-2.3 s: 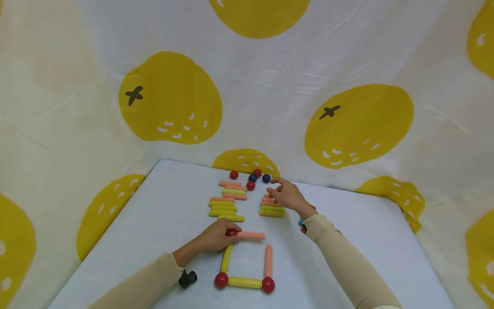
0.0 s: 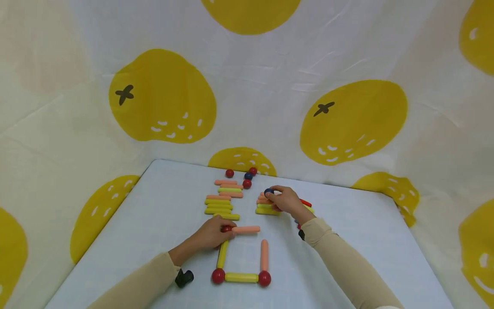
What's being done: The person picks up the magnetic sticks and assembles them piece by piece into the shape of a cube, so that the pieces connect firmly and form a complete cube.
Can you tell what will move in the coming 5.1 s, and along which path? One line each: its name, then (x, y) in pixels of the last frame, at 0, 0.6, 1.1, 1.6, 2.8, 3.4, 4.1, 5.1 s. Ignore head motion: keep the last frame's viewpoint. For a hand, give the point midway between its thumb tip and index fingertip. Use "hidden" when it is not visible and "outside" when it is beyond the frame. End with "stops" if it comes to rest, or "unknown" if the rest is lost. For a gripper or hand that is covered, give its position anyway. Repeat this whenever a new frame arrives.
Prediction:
dark blue ball: (269, 193) (266, 224) (265, 226) (265, 227) (265, 228) (265, 233) (268, 226) (268, 226)
right hand: (267, 193) (263, 224) (263, 231) (266, 249) (264, 255) (265, 259) (287, 236) (306, 239)

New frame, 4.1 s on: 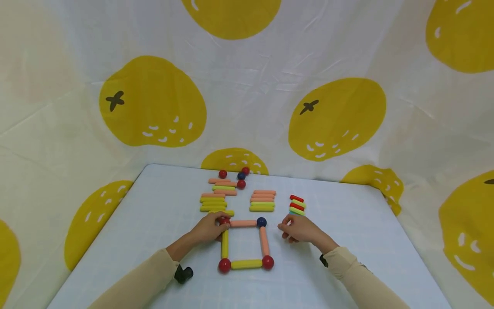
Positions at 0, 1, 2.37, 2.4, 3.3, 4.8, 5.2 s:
short red magnetic stick: hidden (296, 224) (233, 229) stops
right hand: (281, 231) (299, 233) (238, 239) (237, 239) (251, 221) (268, 216) (270, 216)

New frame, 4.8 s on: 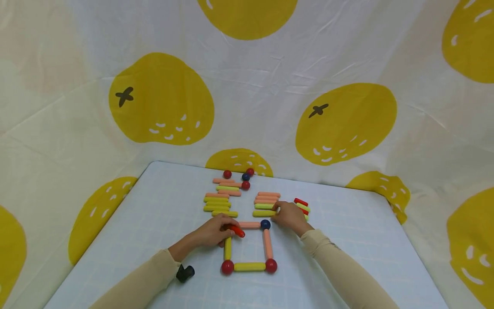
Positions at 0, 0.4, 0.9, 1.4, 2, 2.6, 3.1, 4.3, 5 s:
long yellow magnetic stick: (265, 214) (266, 212) (272, 207) (266, 220) (258, 238) (266, 231) (287, 231) (289, 238) (290, 233)
right hand: (272, 218) (274, 218) (277, 217) (273, 233) (268, 253) (274, 245) (294, 246) (283, 228) (297, 229)

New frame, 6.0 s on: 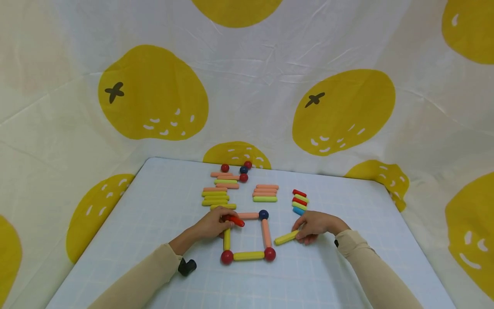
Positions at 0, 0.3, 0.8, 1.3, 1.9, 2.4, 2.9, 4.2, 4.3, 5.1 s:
magnetic stick and ball frame: (247, 236) (247, 236) (247, 236) (247, 236) (247, 236) (248, 237) (249, 236) (251, 237) (251, 237) (254, 245)
dark blue ball: (263, 215) (263, 215) (263, 215) (263, 215) (263, 215) (265, 216) (268, 217) (269, 217) (269, 217) (273, 226)
short red magnetic stick: (238, 221) (238, 221) (237, 221) (238, 221) (238, 221) (240, 223) (241, 225) (243, 225) (243, 225) (244, 232)
long yellow magnetic stick: (287, 238) (284, 227) (261, 228) (258, 230) (254, 232) (254, 236) (255, 239) (257, 241) (257, 241) (260, 251)
right hand: (295, 239) (292, 232) (271, 236) (267, 239) (262, 245) (261, 252) (261, 254) (259, 244) (262, 233) (273, 202)

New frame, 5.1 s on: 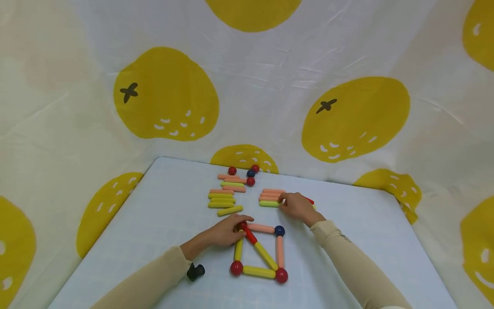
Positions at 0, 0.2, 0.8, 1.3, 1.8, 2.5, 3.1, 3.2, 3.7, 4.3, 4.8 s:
long yellow-green magnetic stick: (271, 203) (270, 203) (270, 206) (260, 199) (250, 202) (247, 206) (244, 213) stops
left hand: (248, 230) (244, 228) (240, 228) (240, 228) (241, 228) (241, 227) (240, 227) (240, 227) (241, 225) stops
right hand: (279, 207) (279, 206) (275, 210) (263, 209) (251, 212) (245, 221) (242, 222) (242, 223) (240, 224) (242, 225) (257, 199)

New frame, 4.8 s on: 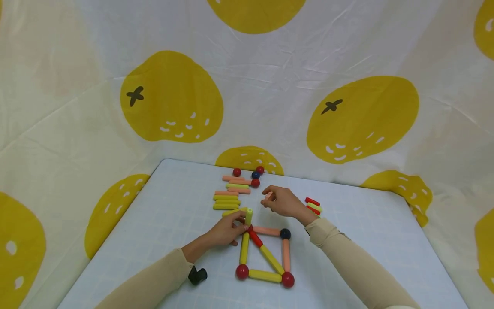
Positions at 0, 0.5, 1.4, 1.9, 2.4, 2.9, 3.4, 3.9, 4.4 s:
right hand: (261, 201) (262, 184) (253, 183) (253, 187) (255, 189) (252, 190) (251, 189) (251, 188) (252, 182)

